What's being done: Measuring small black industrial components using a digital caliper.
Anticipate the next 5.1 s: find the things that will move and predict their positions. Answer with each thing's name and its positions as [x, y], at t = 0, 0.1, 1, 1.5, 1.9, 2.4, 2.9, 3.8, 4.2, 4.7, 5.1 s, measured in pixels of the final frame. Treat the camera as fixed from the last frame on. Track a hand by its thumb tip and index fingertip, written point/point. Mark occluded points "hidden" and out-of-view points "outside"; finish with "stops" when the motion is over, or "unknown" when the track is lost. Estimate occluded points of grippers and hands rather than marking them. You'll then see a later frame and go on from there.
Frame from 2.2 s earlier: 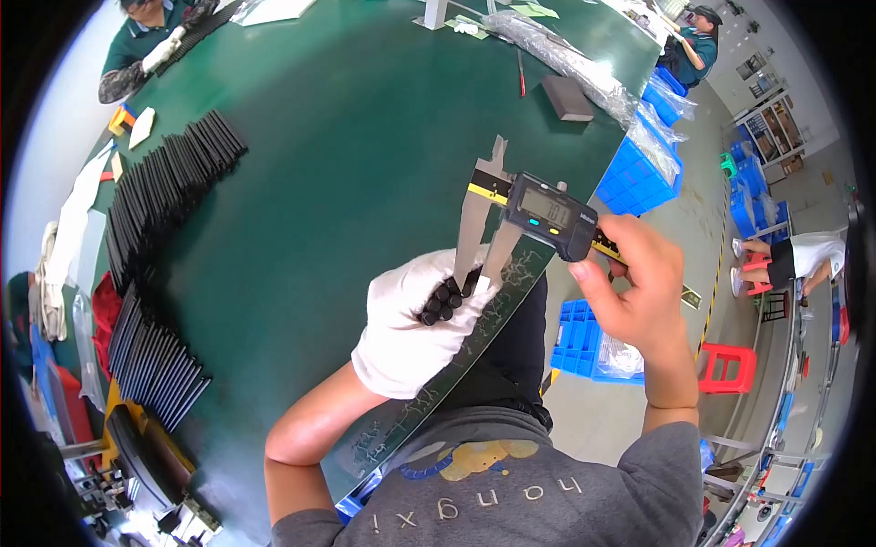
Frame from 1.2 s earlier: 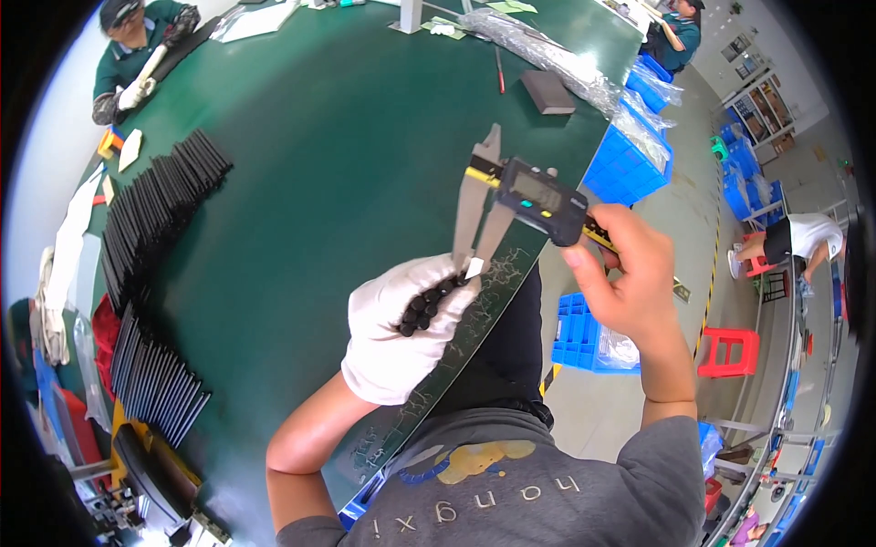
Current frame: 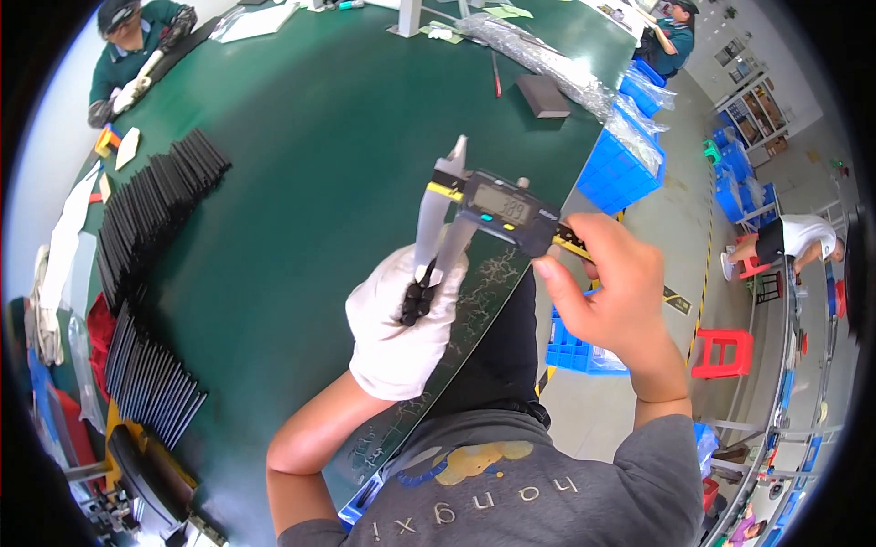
digital caliper: [511, 215] [522, 214] [509, 216] [523, 197] [515, 205] [499, 211] [510, 205] [521, 229] [526, 222] [523, 216] [507, 229]
bundle of black rods: [418, 297] [422, 292] [433, 297] [427, 289] [432, 290] [421, 294] [428, 289] [414, 279] [409, 256] [412, 247] [400, 270]
left hand: [450, 271]/[445, 249] [453, 267]/[446, 247] [470, 304]/[489, 277] [469, 272]/[474, 255] [463, 268]/[461, 243] [452, 261]/[449, 241] [454, 263]/[445, 233] [442, 256]/[424, 218] [429, 246]/[413, 197] [431, 239]/[416, 187] [416, 257]/[406, 202]
right hand: [535, 261]/[566, 233] [543, 262]/[568, 228] [536, 252]/[570, 224] [546, 251]/[569, 218] [540, 254]/[567, 225] [528, 259]/[569, 242] [532, 251]/[550, 212] [538, 280]/[566, 204] [560, 278]/[577, 206] [530, 273]/[566, 237] [520, 287]/[554, 235]

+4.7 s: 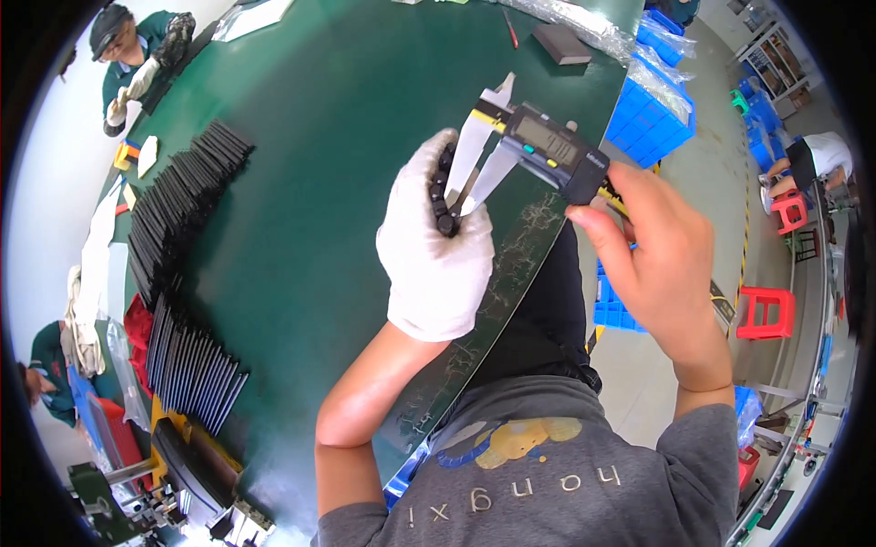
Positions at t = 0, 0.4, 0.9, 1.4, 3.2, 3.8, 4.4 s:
digital caliper: [554, 155] [544, 167] [564, 149] [535, 119] [500, 129] [500, 148] [519, 94]
bundle of black rods: [443, 200] [434, 224] [454, 219] [481, 226] [486, 243] [487, 248] [443, 206]
left hand: [463, 190]/[440, 138] [449, 210]/[432, 154] [478, 213]/[466, 164] [514, 239]/[523, 220] [522, 274]/[537, 248] [517, 275]/[534, 251] [494, 216]/[491, 192]
right hand: [568, 215]/[602, 174] [560, 231]/[589, 173] [589, 208]/[608, 121] [571, 161]/[569, 101] [557, 164]/[546, 115] [542, 186]/[561, 147] [522, 113]/[545, 115]

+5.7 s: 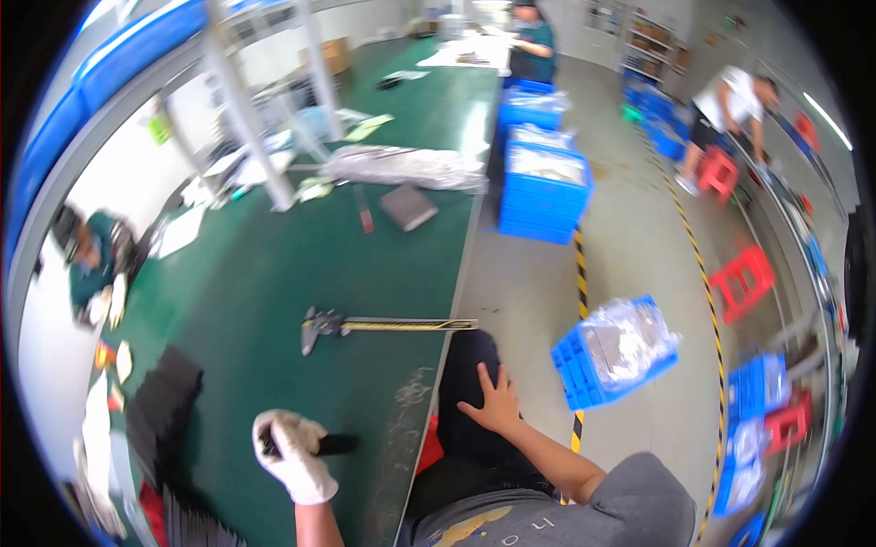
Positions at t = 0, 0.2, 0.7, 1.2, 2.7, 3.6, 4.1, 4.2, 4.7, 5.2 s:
digital caliper: [342, 324] [342, 324] [342, 324] [342, 324] [372, 293] [389, 340] [364, 367] stops
bundle of black rods: [304, 443] [316, 426] [347, 437] [394, 437] [300, 439] [324, 449] [340, 458] [340, 458] [341, 462] [335, 464]
left hand: [274, 414]/[286, 418] [310, 399]/[313, 403] [269, 415]/[284, 430] [345, 416]/[372, 414] [319, 420]/[313, 408] [345, 434]/[340, 415] [362, 439]/[347, 420] stops
right hand: [469, 401]/[486, 361] [473, 389]/[495, 344] [485, 410]/[483, 378] [372, 464]/[366, 461] [385, 308]/[382, 274] [427, 361]/[430, 317] [410, 383]/[408, 348] [407, 386]/[406, 350] [407, 388]/[415, 353] [410, 390]/[420, 355]

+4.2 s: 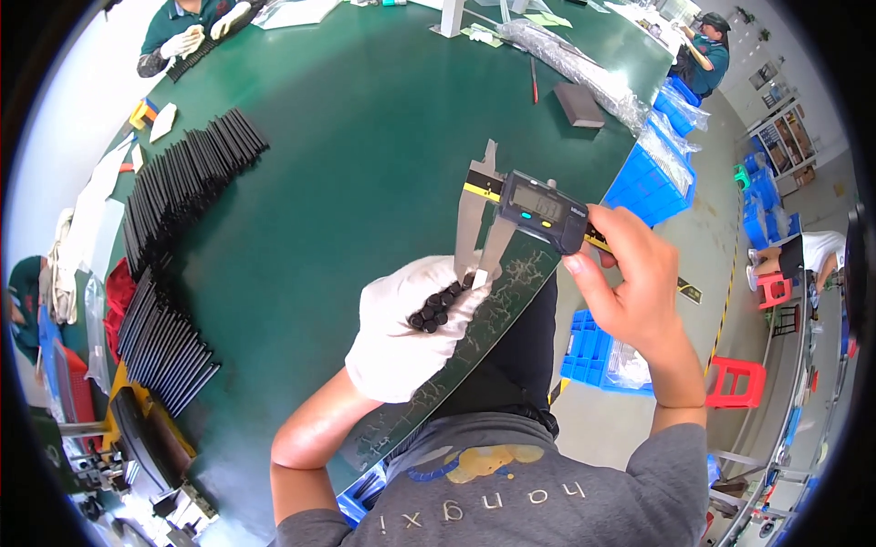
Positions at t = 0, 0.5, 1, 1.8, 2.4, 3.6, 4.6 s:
digital caliper: [543, 213] [537, 217] [534, 217] [536, 219] [536, 223] [526, 223] [522, 218]
bundle of black rods: [438, 306] [438, 311] [434, 311] [437, 310] [440, 304] [437, 283] [435, 292]
left hand: [472, 294]/[483, 260] [473, 297]/[487, 264] [474, 295]/[480, 265] [473, 289]/[486, 261] [474, 287]/[483, 250] [461, 271]/[452, 230] [464, 284]/[482, 252]
right hand: [564, 256]/[585, 220] [559, 259]/[586, 228] [558, 262]/[587, 232] [559, 264]/[592, 234] [558, 266]/[582, 233] [543, 274]/[573, 244] [551, 263]/[571, 231]

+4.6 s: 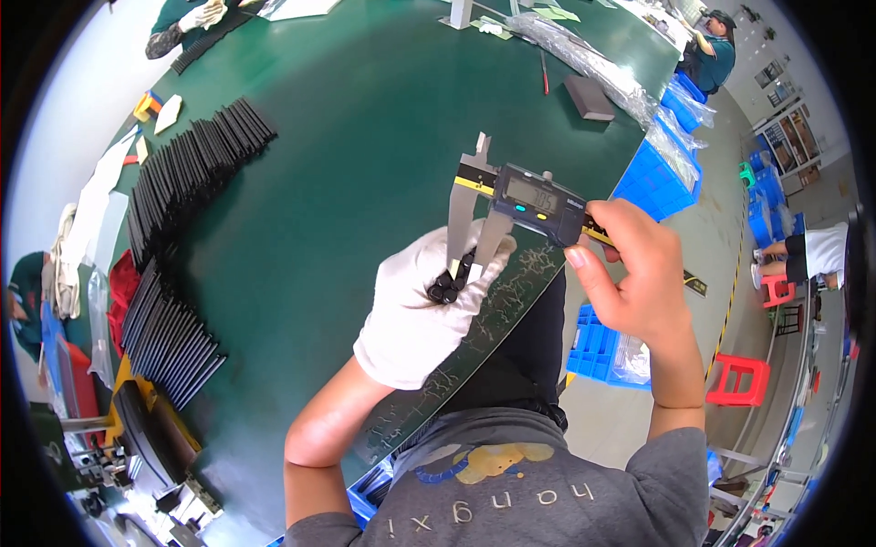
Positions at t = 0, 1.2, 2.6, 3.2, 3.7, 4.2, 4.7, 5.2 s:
digital caliper: [538, 206] [548, 185] [546, 202] [528, 206] [533, 177] [512, 180] [495, 192] [544, 144]
bundle of black rods: [450, 280] [451, 265] [442, 265] [432, 267] [462, 269] [476, 284] [464, 287] [445, 214]
left hand: [479, 272]/[498, 240] [483, 259]/[490, 221] [461, 261]/[452, 200] [463, 242]/[450, 210] [498, 286]/[510, 270] [504, 315]/[520, 293] [499, 314]/[515, 298] [478, 213]/[467, 222]
right hand: [567, 252]/[587, 220] [568, 241]/[592, 206] [570, 254]/[599, 223] [553, 256]/[594, 233] [564, 219]/[584, 184] [546, 216]/[567, 178] [534, 223]/[568, 188] [556, 165]/[564, 154]

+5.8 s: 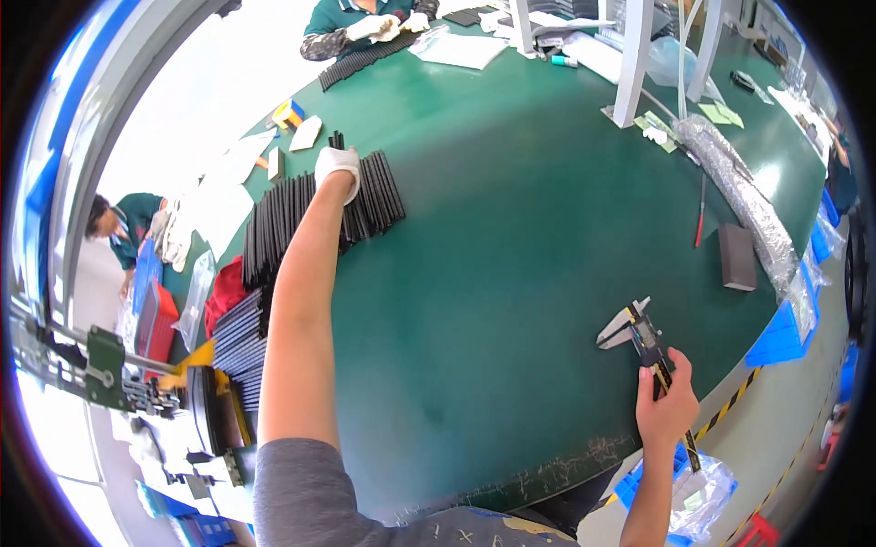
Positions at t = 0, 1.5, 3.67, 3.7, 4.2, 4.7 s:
digital caliper: [650, 349] [666, 316] stops
bundle of black rods: hidden [287, 388] [292, 397] [291, 397] [302, 411] [291, 394]
left hand: [353, 149]/[343, 163] [279, 398]/[280, 361] [286, 408]/[283, 364] [285, 409]/[283, 365] [294, 421]/[297, 401] [295, 401]/[293, 389]
right hand: [647, 369]/[672, 349] [666, 342]/[691, 324] [667, 341]/[686, 331] stops

